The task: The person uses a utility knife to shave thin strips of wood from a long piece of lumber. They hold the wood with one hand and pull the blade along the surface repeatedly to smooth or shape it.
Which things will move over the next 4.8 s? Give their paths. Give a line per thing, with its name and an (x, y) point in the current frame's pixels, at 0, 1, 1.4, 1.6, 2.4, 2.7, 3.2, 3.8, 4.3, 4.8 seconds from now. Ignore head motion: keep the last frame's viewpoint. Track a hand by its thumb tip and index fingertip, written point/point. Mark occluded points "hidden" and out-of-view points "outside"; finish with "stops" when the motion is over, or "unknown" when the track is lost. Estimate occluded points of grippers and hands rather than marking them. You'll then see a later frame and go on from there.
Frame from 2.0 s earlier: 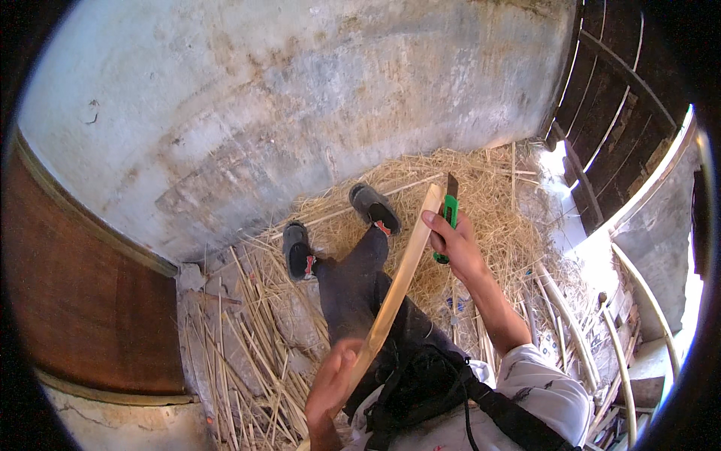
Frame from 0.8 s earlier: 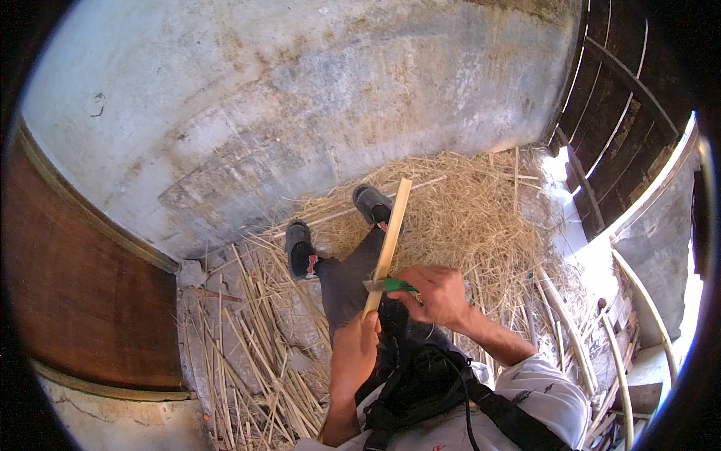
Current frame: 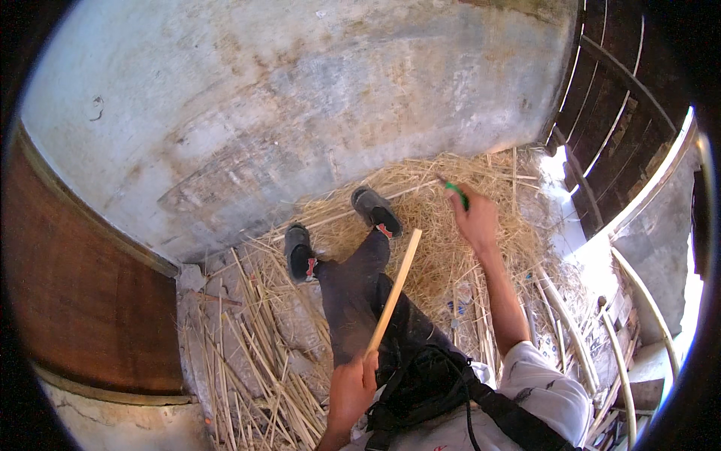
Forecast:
long pale wooden strip: (389, 310) (374, 290) (377, 300) (383, 308) (375, 319) (375, 319) (370, 305) (372, 278) (367, 277) (375, 302)
green utility knife: (456, 192) (393, 293) (406, 271) (436, 224) (429, 249) (445, 240) (435, 245) (392, 307) (395, 288) (432, 203)
left hand: (372, 351)/(369, 362) (365, 330)/(371, 347) (368, 335)/(370, 349) (371, 350)/(370, 364) (378, 344)/(369, 334) (373, 351)/(367, 336) (360, 339)/(368, 334) (363, 330)/(366, 328) (360, 332)/(361, 334) (361, 355)/(362, 357)
right hand: (445, 197)/(452, 195) (386, 304)/(393, 287) (396, 280)/(406, 266) (428, 227)/(438, 222) (413, 245)/(404, 257) (430, 235)/(419, 245) (427, 251)/(421, 246) (385, 319)/(388, 299) (390, 294)/(395, 276) (428, 202)/(435, 193)

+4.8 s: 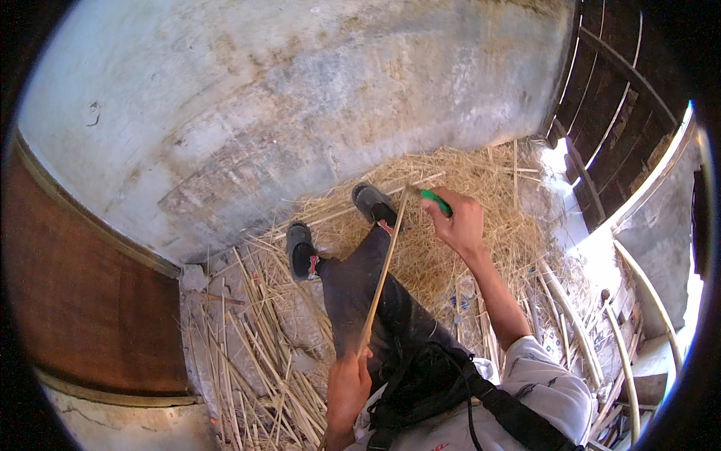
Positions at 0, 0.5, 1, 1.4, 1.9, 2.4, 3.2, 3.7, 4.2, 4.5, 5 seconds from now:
long pale wooden strip: (376, 299) (364, 297) (376, 267) (380, 262) (377, 268) (373, 285) (366, 298) (200, 358) (344, 283) (375, 266) (417, 247)
green utility knife: (433, 198) (419, 256) (398, 304) (400, 301) (403, 289) (416, 259) (472, 178) (451, 243) (425, 241) (464, 217) (494, 189)
left hand: (364, 353)/(364, 355) (356, 337)/(357, 331) (371, 325)/(357, 323) (369, 328)/(356, 325) (365, 330)/(353, 330) (365, 339)/(353, 338) (362, 352)/(345, 352) (148, 381)/(173, 373) (268, 329)/(299, 328) (359, 323)/(356, 293) (352, 329)/(334, 320)
right hand: (429, 197)/(435, 188) (410, 262)/(414, 248) (391, 315)/(393, 296) (393, 312)/(397, 291) (397, 299)/(404, 280) (407, 267)/(414, 252) (473, 182)/(465, 188) (437, 243)/(436, 238) (411, 236)/(398, 227) (443, 209)/(437, 213) (474, 182)/(462, 183)

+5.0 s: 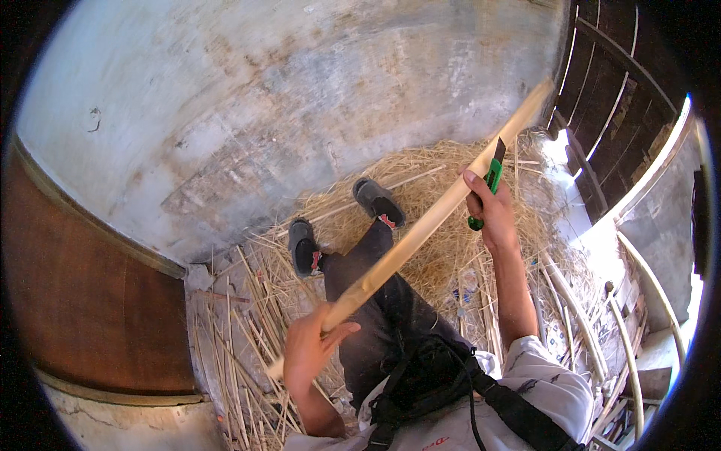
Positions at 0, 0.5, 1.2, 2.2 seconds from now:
long pale wooden strip: (415, 239) (409, 183) (385, 178) (384, 174)
green utility knife: (491, 180) (409, 278) (393, 301) (409, 266)
left hand: (352, 322)/(335, 313) (357, 299)/(372, 320) (352, 306)/(372, 331) (351, 310)/(367, 328)
right hand: (470, 174)/(459, 174) (403, 286)/(406, 266) (389, 312)/(393, 289) (408, 268)/(417, 250)

